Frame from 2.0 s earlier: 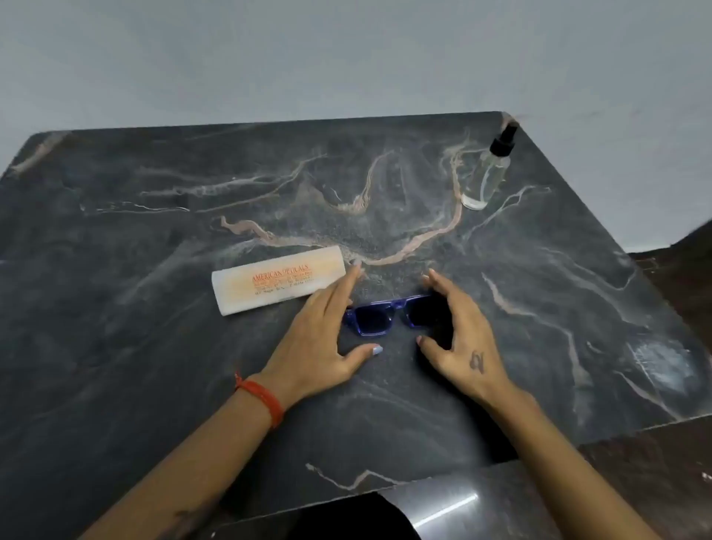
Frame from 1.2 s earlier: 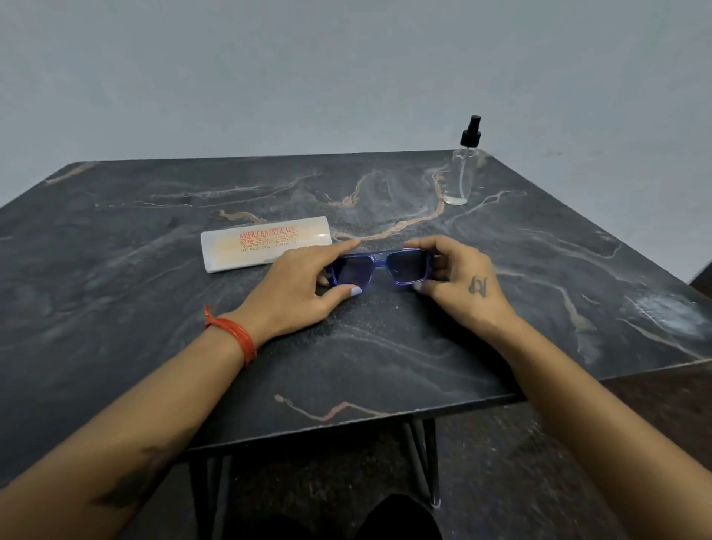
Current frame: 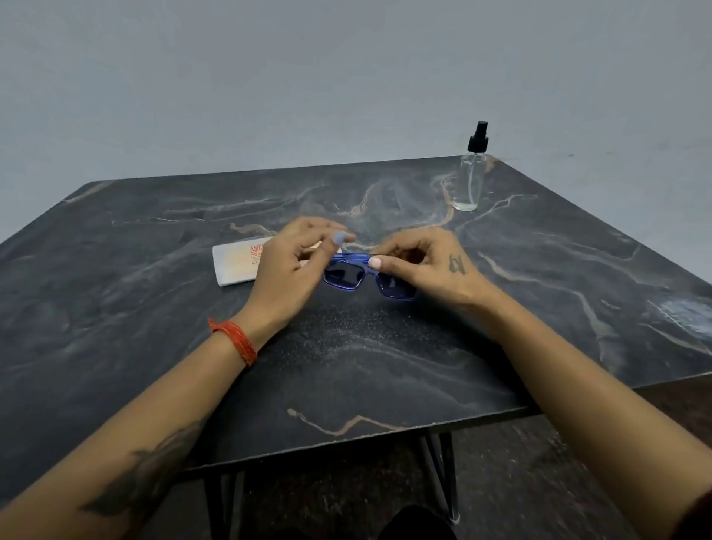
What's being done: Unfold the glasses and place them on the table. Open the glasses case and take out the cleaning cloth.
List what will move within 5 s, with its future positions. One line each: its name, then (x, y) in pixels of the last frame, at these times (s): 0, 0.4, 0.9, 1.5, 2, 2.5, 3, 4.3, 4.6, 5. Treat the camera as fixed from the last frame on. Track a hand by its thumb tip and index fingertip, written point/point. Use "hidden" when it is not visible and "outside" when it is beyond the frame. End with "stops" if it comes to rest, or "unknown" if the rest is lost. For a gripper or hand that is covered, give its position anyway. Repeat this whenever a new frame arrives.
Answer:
blue-framed sunglasses: (368, 274) (378, 279) (375, 268) (385, 253) (389, 264) (396, 280) (397, 290) stops
left hand: (341, 232)/(354, 229) (351, 269)/(353, 266) (335, 250)/(345, 248) (331, 248)/(335, 238) (337, 261)/(340, 244) (347, 281)/(348, 263) (351, 291)/(351, 267) (265, 281)/(234, 213) (247, 286)/(239, 241) (232, 293)/(225, 249)
right hand: (370, 260)/(368, 263) (387, 248)/(380, 266) (412, 261)/(388, 242) (422, 232)/(412, 213) (436, 250)/(429, 232) (446, 268)/(440, 256) (445, 276)/(437, 263) (253, 259)/(267, 221) (258, 276)/(262, 231) (250, 272)/(241, 232)

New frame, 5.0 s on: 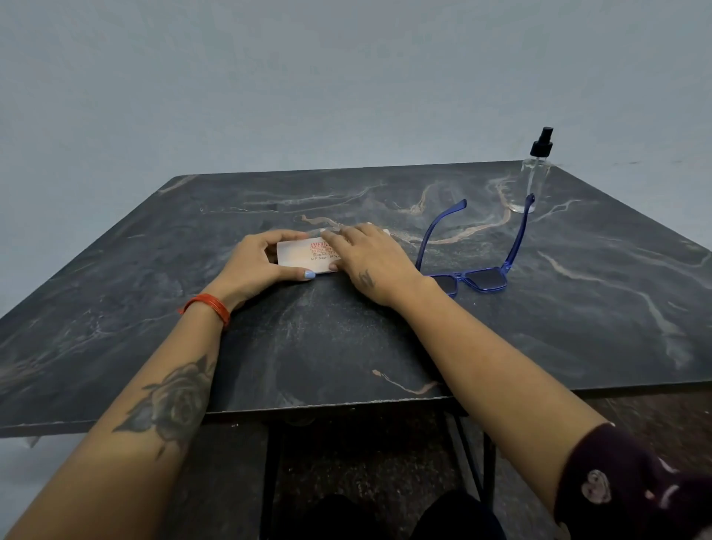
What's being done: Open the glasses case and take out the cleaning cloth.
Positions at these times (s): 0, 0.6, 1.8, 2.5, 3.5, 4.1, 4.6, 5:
yellow cleaning cloth: hidden hidden (307, 263) (307, 263) (317, 261) (315, 239) (333, 232) (335, 232)
left hand: (314, 274)/(309, 236) (305, 273)/(303, 234) (304, 245)/(312, 230) (291, 220)/(284, 232) (288, 220)/(281, 231) (292, 226)/(292, 225) (300, 246)/(303, 239) (310, 251)/(310, 239)
right hand: (330, 256)/(323, 222) (330, 251)/(311, 222) (336, 260)/(327, 260) (327, 248)/(316, 241) (349, 232)/(341, 231) (341, 224)/(332, 215) (362, 220)/(350, 211) (361, 222)/(352, 211)

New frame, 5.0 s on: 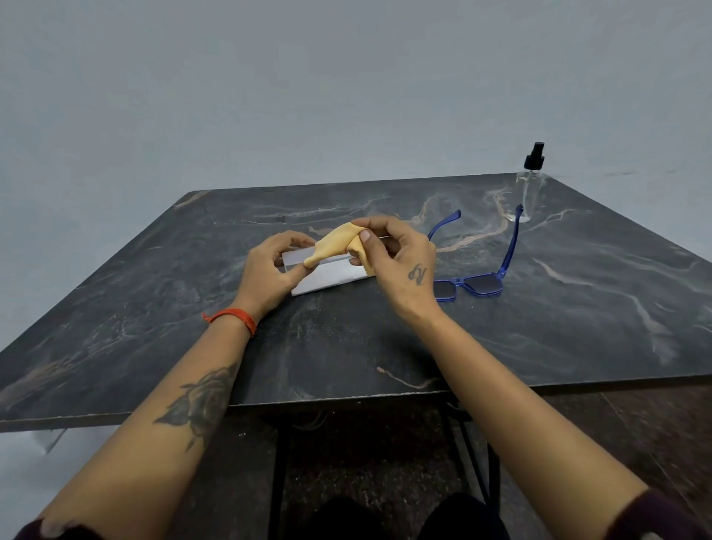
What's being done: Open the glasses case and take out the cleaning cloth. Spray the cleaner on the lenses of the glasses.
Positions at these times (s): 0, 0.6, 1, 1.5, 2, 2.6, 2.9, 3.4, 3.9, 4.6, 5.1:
yellow cleaning cloth: (342, 241) (378, 282) (414, 310) (427, 317) stops
clear spray bottle with black nozzle: (528, 187) (528, 187) (528, 187) (528, 187) (528, 187) (528, 187) (528, 187) (530, 182) (581, 189) (557, 262) (552, 270)
left hand: (318, 258)/(318, 247) (379, 272)/(382, 264) (391, 302)/(392, 296) (402, 314)/(399, 305) (499, 311)/(499, 290) (595, 240)/(566, 198) (569, 200)/(528, 177) (530, 189)/(517, 187) (572, 196)/(559, 193) (544, 265)/(531, 248) (442, 282)/(420, 237)
right hand: (366, 231)/(357, 221) (391, 265)/(379, 254) (443, 305)/(437, 291) (459, 308)/(457, 298) (522, 300)/(523, 286) (596, 227)/(622, 185) (568, 188)/(599, 156) (522, 195)/(539, 172) (567, 196)/(582, 188) (536, 263)/(562, 241) (535, 269)/(561, 245)

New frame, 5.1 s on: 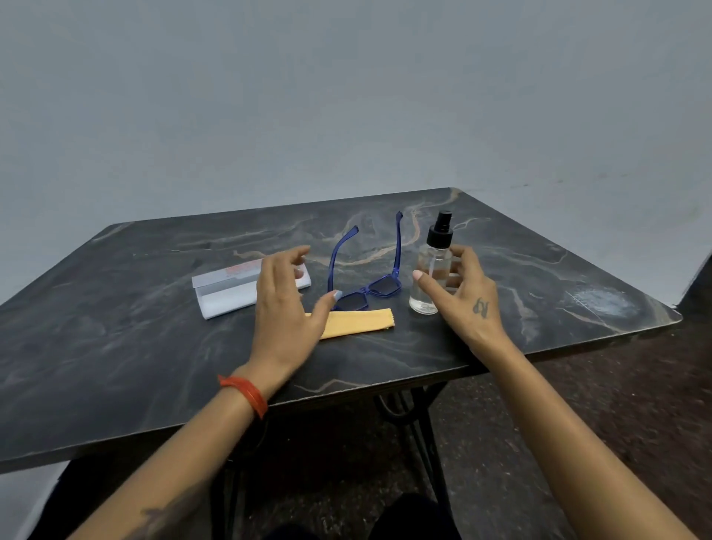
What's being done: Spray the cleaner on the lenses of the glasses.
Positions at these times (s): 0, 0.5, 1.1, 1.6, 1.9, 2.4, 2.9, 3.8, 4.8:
blue-framed sunglasses: (366, 291) (354, 284) (337, 240) (331, 240) (331, 241) (333, 242) (334, 235) (336, 230) (341, 235)
clear spray bottle with black nozzle: (432, 271) (425, 273) (399, 245) (383, 262) (383, 259) (380, 265) (364, 261) (386, 257) (389, 259)
left hand: (337, 290)/(311, 250) (331, 289)/(332, 279) (307, 252)/(307, 240) (303, 251)/(302, 240) (302, 253)/(302, 242) (304, 256)/(306, 245) (300, 255)/(305, 246) (296, 254)/(300, 245) (299, 258)/(304, 249)
right hand: (415, 271)/(438, 249) (410, 274)/(429, 252) (387, 220)/(384, 207) (375, 227)/(360, 199) (365, 255)/(361, 194) (354, 255)/(366, 193) (359, 273)/(341, 217) (377, 261)/(371, 204) (381, 259)/(380, 213)

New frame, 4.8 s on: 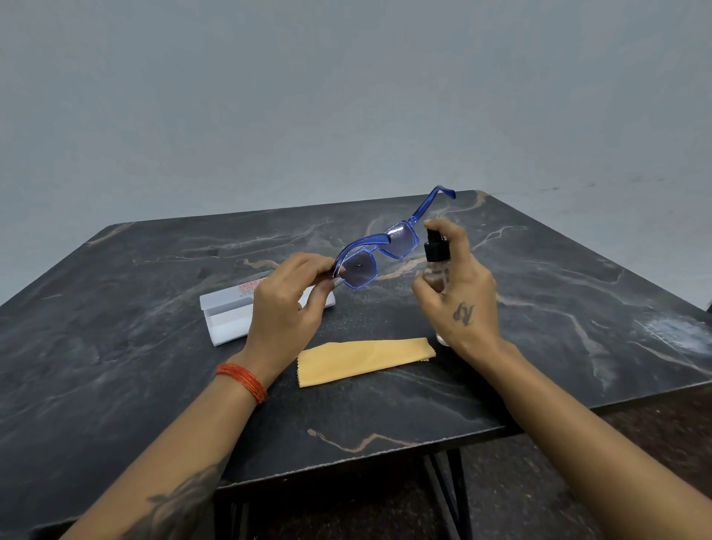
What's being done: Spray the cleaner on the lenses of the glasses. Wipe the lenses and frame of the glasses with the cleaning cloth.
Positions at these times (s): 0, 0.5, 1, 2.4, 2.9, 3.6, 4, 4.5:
blue-framed sunglasses: (377, 248) (371, 248) (369, 256) (361, 257) stops
yellow cleaning cloth: (364, 360) (364, 360) (364, 360) (342, 365) (370, 352) (385, 352) (389, 346) (390, 348)
clear spray bottle with black nozzle: (438, 279) (457, 266) (463, 260) (474, 271) stops
right hand: (424, 277)/(428, 225) (443, 265)/(471, 193) (445, 259)/(484, 195) (337, 365)/(322, 353) (345, 346)/(331, 314) (367, 356)/(341, 328) (361, 335)/(357, 319) (385, 332)/(380, 328)

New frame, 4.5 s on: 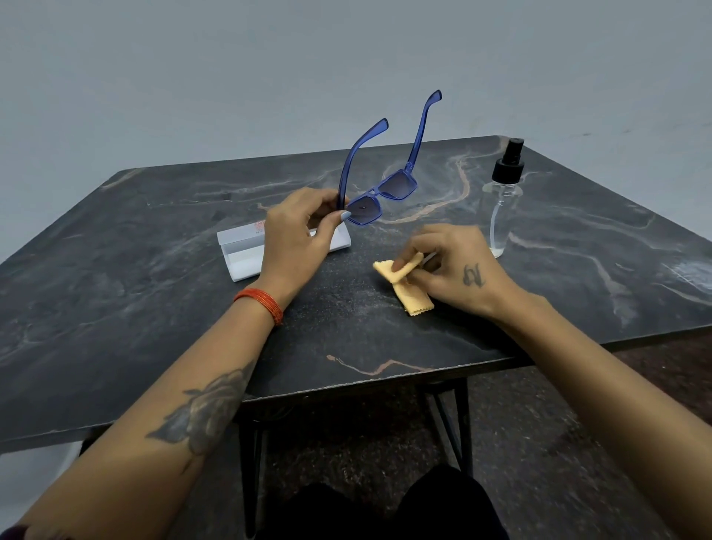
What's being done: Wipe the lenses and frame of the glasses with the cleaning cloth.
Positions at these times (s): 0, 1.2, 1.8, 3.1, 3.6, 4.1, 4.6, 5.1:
blue-framed sunglasses: (377, 194) (377, 194) (376, 207) (358, 226) (362, 227) (361, 233) (357, 229) (359, 226)
yellow cleaning cloth: (407, 284) (404, 297) (387, 192) (369, 229) (367, 215) (368, 225) (364, 221) (362, 214)
left hand: (343, 209)/(341, 196) (342, 210)/(339, 196) (344, 215)/(343, 202) (347, 232)/(339, 215) stops
right hand: (402, 270)/(397, 267) (401, 296)/(389, 286) (388, 192)/(377, 179) (358, 234)/(349, 217) (364, 217)/(355, 193) (369, 226)/(354, 221) (358, 224)/(346, 212) (364, 219)/(350, 207)

